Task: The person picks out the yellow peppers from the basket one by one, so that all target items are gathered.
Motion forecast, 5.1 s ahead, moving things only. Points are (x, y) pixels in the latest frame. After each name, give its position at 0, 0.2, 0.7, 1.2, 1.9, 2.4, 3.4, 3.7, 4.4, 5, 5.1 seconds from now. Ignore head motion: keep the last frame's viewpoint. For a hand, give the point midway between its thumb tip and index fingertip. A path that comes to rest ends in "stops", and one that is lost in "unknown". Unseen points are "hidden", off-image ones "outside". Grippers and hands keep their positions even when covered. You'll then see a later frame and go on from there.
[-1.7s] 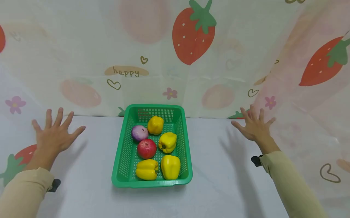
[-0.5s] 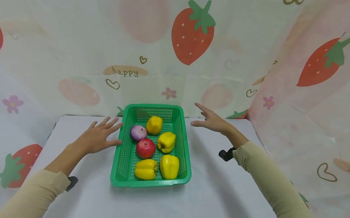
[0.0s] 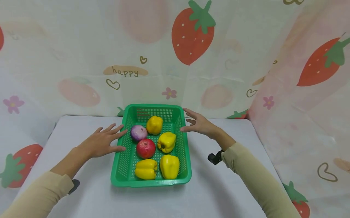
yellow bell pepper: (167, 142) (167, 142) (167, 142) (167, 142) (167, 142) (165, 143) (168, 129) (177, 117) (200, 118) (202, 130) (202, 130)
right hand: (179, 118) (174, 120) (164, 126) (160, 130) (161, 130) (162, 133) (165, 123) (174, 113) (197, 114) (199, 123) (199, 124)

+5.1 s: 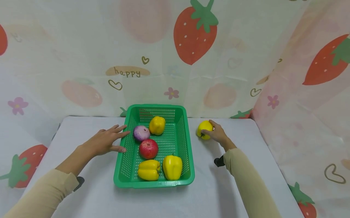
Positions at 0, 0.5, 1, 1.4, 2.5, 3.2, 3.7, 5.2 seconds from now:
yellow bell pepper: (157, 125) (157, 125) (157, 125) (157, 125) (157, 125) (157, 126) (157, 127) (180, 117)
right hand: (202, 124) (202, 125) (196, 114) (178, 109) (159, 118) (157, 121) (158, 123) (180, 112)

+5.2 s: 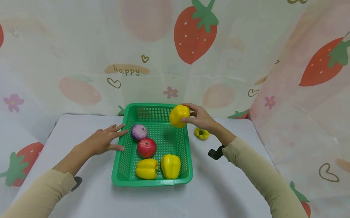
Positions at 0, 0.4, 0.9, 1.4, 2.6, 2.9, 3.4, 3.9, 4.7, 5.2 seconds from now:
yellow bell pepper: (179, 116) (201, 116) (220, 121) (225, 129) (224, 133) stops
right hand: (179, 111) (200, 111) (216, 117) (222, 125) (221, 129) (222, 126) (219, 115) (204, 113) (179, 130) (168, 141)

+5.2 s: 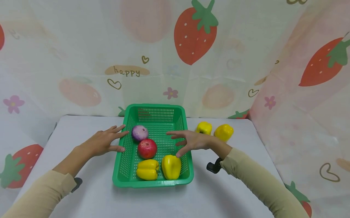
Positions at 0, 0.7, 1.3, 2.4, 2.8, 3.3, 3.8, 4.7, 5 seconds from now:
yellow bell pepper: (171, 167) (171, 167) (171, 167) (170, 167) (170, 167) (170, 161) (177, 144) (207, 134) (214, 137)
right hand: (169, 142) (163, 150) (160, 154) (161, 158) (161, 158) (162, 153) (169, 137) (200, 127) (206, 130)

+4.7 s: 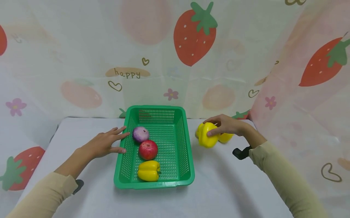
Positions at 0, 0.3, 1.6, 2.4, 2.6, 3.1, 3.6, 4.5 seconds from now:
yellow bell pepper: (208, 135) (214, 138) (230, 150) stops
right hand: (201, 128) (207, 131) (222, 141) (224, 142) (226, 139) (222, 125) (201, 126) (173, 143)

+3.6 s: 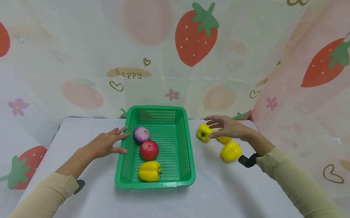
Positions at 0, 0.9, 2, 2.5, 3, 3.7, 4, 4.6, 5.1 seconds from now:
yellow bell pepper: (150, 171) (150, 171) (150, 171) (150, 171) (150, 171) (149, 172) (152, 172) (158, 169) (168, 152)
right hand: (202, 126) (174, 143) (155, 163) (149, 166) (146, 166) (146, 167) (148, 167) (154, 163) (164, 147)

